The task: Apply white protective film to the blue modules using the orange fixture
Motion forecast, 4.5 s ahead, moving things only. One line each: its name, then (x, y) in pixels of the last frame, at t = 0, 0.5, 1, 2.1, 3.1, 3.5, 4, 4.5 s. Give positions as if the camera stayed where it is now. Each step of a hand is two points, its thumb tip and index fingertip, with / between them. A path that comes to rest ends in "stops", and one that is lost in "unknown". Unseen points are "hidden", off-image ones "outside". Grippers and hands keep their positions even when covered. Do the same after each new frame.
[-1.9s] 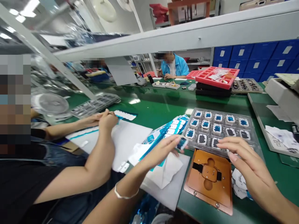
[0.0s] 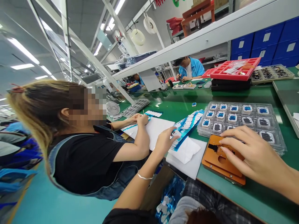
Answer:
white protective film piece with black underside: hidden hidden hidden (224, 147) (228, 154) (224, 155) (221, 152) (221, 150)
blue film backing strip: (177, 138) (184, 142) (202, 153) (175, 125) (169, 118) hidden hidden hidden
left hand: (178, 136)/(177, 128) (190, 144)/(186, 137) (203, 159)/(203, 151) (174, 133)/(175, 128) (165, 117)/(170, 115) (179, 135)/(180, 132) (210, 120)/(207, 124) (211, 130)/(205, 129)
right hand: (226, 146)/(220, 146) (222, 153)/(214, 151) (217, 169)/(204, 163) (231, 144)/(228, 152) (233, 148)/(224, 156) (228, 149)/(223, 155) (228, 152)/(223, 155) (226, 158)/(223, 155)

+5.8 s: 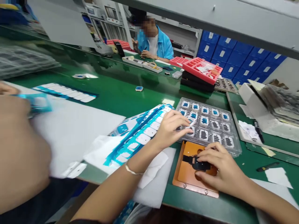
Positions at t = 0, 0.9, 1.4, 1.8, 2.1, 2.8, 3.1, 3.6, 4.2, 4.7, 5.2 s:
white-framed blue watch module: (188, 126) (210, 149) (214, 151) (213, 149) (212, 147) (212, 148) (203, 161) stops
left hand: (197, 130)/(191, 128) (211, 163)/(206, 154) (214, 171)/(204, 148) (210, 159)/(206, 155) (207, 160)/(207, 154) (207, 156)/(204, 148) (191, 129)/(197, 131) (193, 131)/(199, 130) (195, 132)/(200, 130) (195, 132)/(200, 131) (192, 131)/(200, 134)
right hand: (199, 171)/(196, 164) (213, 162)/(216, 143) (217, 164)/(216, 142) (217, 159)/(215, 140) (217, 150)/(209, 136) (213, 159)/(212, 139) (205, 168)/(199, 158) (203, 168)/(198, 157) (202, 171)/(198, 158) (200, 169)/(197, 158) (199, 169)/(196, 159)

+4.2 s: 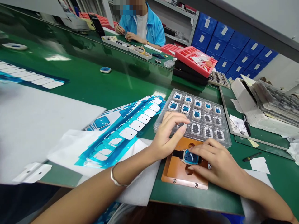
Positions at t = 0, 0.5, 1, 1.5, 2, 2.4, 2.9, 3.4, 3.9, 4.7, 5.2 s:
white-framed blue watch module: (192, 157) (191, 157) (192, 157) (192, 159) (191, 161) (191, 164) (191, 157) (196, 146) (195, 146) (195, 151) (194, 152)
left hand: (184, 126)/(190, 125) (185, 126)/(190, 125) (181, 126)/(191, 128) (155, 117)/(170, 119) (145, 115)/(167, 124) (156, 127)/(175, 132) (184, 143)/(192, 138) (200, 173)/(200, 134) (197, 174)/(199, 131) (197, 178)/(204, 132) (198, 182)/(200, 135)
right hand: (191, 166)/(188, 153) (189, 165)/(186, 153) (189, 165)/(186, 154) (167, 181)/(163, 139) (157, 180)/(155, 138) (185, 152)/(175, 132) (187, 166)/(190, 152) (203, 139)/(192, 137) (202, 139)/(191, 139) (198, 148)/(190, 142) (195, 152)/(191, 142)

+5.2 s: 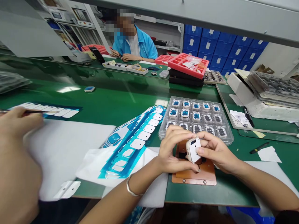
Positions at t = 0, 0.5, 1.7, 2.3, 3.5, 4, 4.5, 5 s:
white-framed blue watch module: (193, 151) (195, 155) (198, 159) (202, 159) (195, 151) (196, 148) stops
white protective film piece with black underside: (195, 151) (199, 155) (206, 163) (209, 163) (198, 147) (200, 145) (201, 144) (203, 144)
left hand: (201, 176)/(195, 135) (206, 174)/(199, 145) (206, 174)/(202, 153) (205, 177)/(207, 158) (203, 169)/(197, 145) (202, 166)/(197, 141) (200, 158)/(196, 144) (199, 157)/(194, 146)
right hand: (195, 150)/(192, 142) (200, 153)/(199, 150) (207, 161)/(212, 167) (209, 159)/(212, 169) (196, 163)/(201, 145) (199, 157)/(202, 143) (201, 154)/(201, 138) (206, 153)/(202, 141)

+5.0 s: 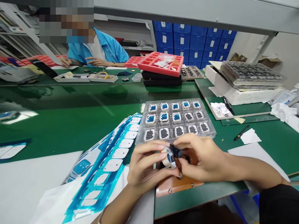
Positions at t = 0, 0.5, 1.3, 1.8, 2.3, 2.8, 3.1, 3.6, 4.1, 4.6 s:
white-framed blue watch module: (169, 157) (167, 157) (160, 158) (149, 153) (148, 155) (149, 163) (153, 166) (159, 155) (172, 149) (180, 157)
white protective film piece with black underside: (177, 151) (180, 143) (174, 145) (180, 160) (181, 162) (174, 165) (174, 167) (174, 167) (174, 167) hidden
left hand: (178, 164)/(166, 156) (179, 172)/(166, 153) (176, 152)/(174, 159) (144, 146)/(164, 146) (133, 146)/(166, 148) (126, 153)/(168, 137) (130, 172)/(168, 133) (172, 153)/(171, 136) (178, 159)/(170, 141) (149, 146)/(163, 137)
right hand: (182, 159)/(174, 149) (187, 151)/(184, 141) (177, 151)/(173, 141) (185, 157)/(182, 161) (180, 161)/(176, 160) (173, 154)/(171, 155) (167, 165)/(162, 155) (171, 160)/(163, 159) (176, 161)/(177, 154) (184, 162)/(179, 154)

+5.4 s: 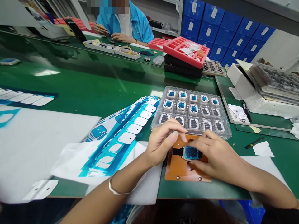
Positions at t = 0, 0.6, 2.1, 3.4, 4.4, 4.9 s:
white-framed blue watch module: (191, 153) (191, 154) (188, 154) (191, 154) (189, 146) (190, 146)
left hand: (176, 136)/(188, 135) (170, 134)/(185, 135) (155, 120)/(167, 119) (167, 124)/(176, 127) (195, 174)/(196, 132) (195, 168)/(193, 138)
right hand: (192, 161)/(188, 151) (191, 163)/(189, 152) (178, 161)/(173, 134) (188, 161)/(190, 149) (200, 136)/(200, 134) (202, 146)/(203, 144)

